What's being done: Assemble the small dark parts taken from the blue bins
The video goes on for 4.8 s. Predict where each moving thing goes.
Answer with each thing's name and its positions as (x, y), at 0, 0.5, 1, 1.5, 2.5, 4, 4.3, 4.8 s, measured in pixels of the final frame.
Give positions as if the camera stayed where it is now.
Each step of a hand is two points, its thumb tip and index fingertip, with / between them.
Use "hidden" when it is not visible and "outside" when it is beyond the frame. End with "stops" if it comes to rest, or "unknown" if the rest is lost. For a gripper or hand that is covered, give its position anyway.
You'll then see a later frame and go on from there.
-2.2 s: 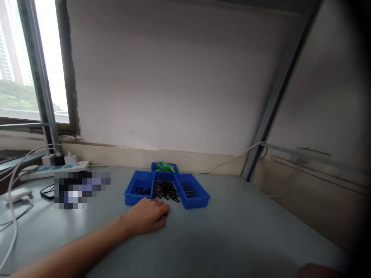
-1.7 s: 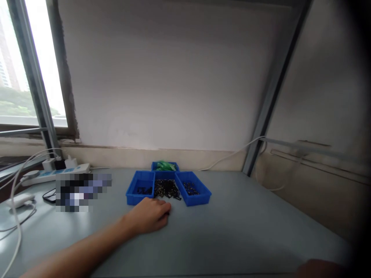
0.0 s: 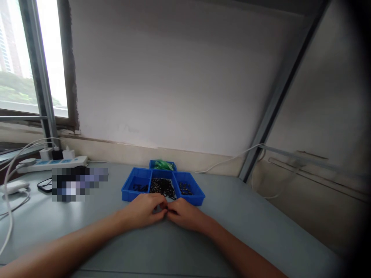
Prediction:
left hand: (163, 211)/(165, 211) (162, 212)/(163, 212) (159, 216)/(157, 215) (159, 213)/(157, 214) (160, 211)/(158, 212) (161, 214)/(157, 215) (159, 213)/(157, 214) (164, 213)/(164, 212)

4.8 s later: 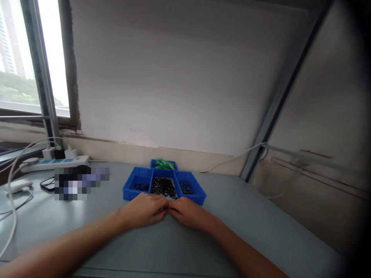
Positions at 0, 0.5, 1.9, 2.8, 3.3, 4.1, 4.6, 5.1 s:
left hand: (165, 212)/(164, 212) (163, 211)/(163, 210) (160, 215)/(159, 216) (164, 213)/(164, 213) (147, 182)/(146, 184) (157, 213)/(155, 212) stops
right hand: (168, 211)/(166, 214) (168, 211)/(167, 214) (165, 213)/(166, 214) (168, 211)/(167, 215) (165, 210)/(162, 196) (164, 210)/(160, 205) (174, 207)/(168, 203) (174, 208)/(171, 211)

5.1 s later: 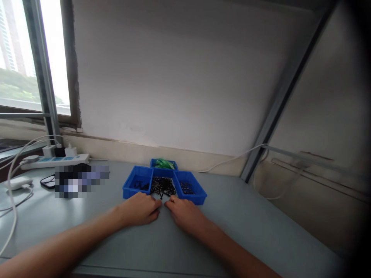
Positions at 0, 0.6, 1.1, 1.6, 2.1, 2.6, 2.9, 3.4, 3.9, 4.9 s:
right hand: (174, 207)/(170, 210) (166, 207)/(167, 211) (165, 208)/(169, 216) (168, 210)/(167, 211) (168, 210)/(168, 213) (170, 215)/(168, 214) (169, 208)/(168, 213) (168, 208)/(170, 214) (169, 208)/(168, 207) (166, 212)/(164, 214)

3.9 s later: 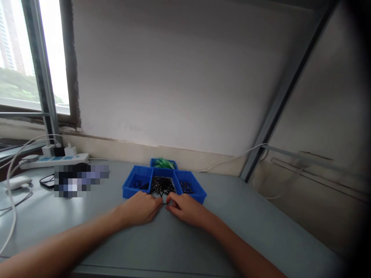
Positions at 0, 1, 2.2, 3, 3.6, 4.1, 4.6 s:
right hand: (169, 207)/(168, 206) (166, 211)/(165, 213) (169, 212)/(169, 211) stops

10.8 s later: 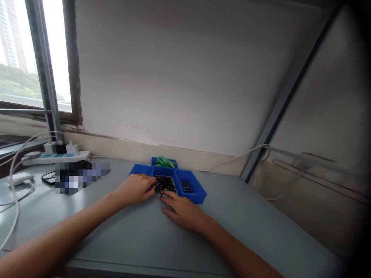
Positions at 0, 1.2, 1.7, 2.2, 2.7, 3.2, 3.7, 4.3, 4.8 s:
left hand: (154, 186)/(151, 189) (156, 205)/(153, 206) (156, 207)/(156, 209) (157, 206)/(155, 209) (157, 206)/(155, 208) (158, 207)/(156, 209) (158, 208)/(156, 211) (157, 208)/(157, 207) (160, 212)/(158, 214)
right hand: (164, 210)/(159, 200) (170, 206)/(165, 208) (169, 208)/(163, 208) (170, 207)/(166, 206) (171, 207)/(169, 209) (171, 207)/(168, 210) (171, 210)/(169, 213) stops

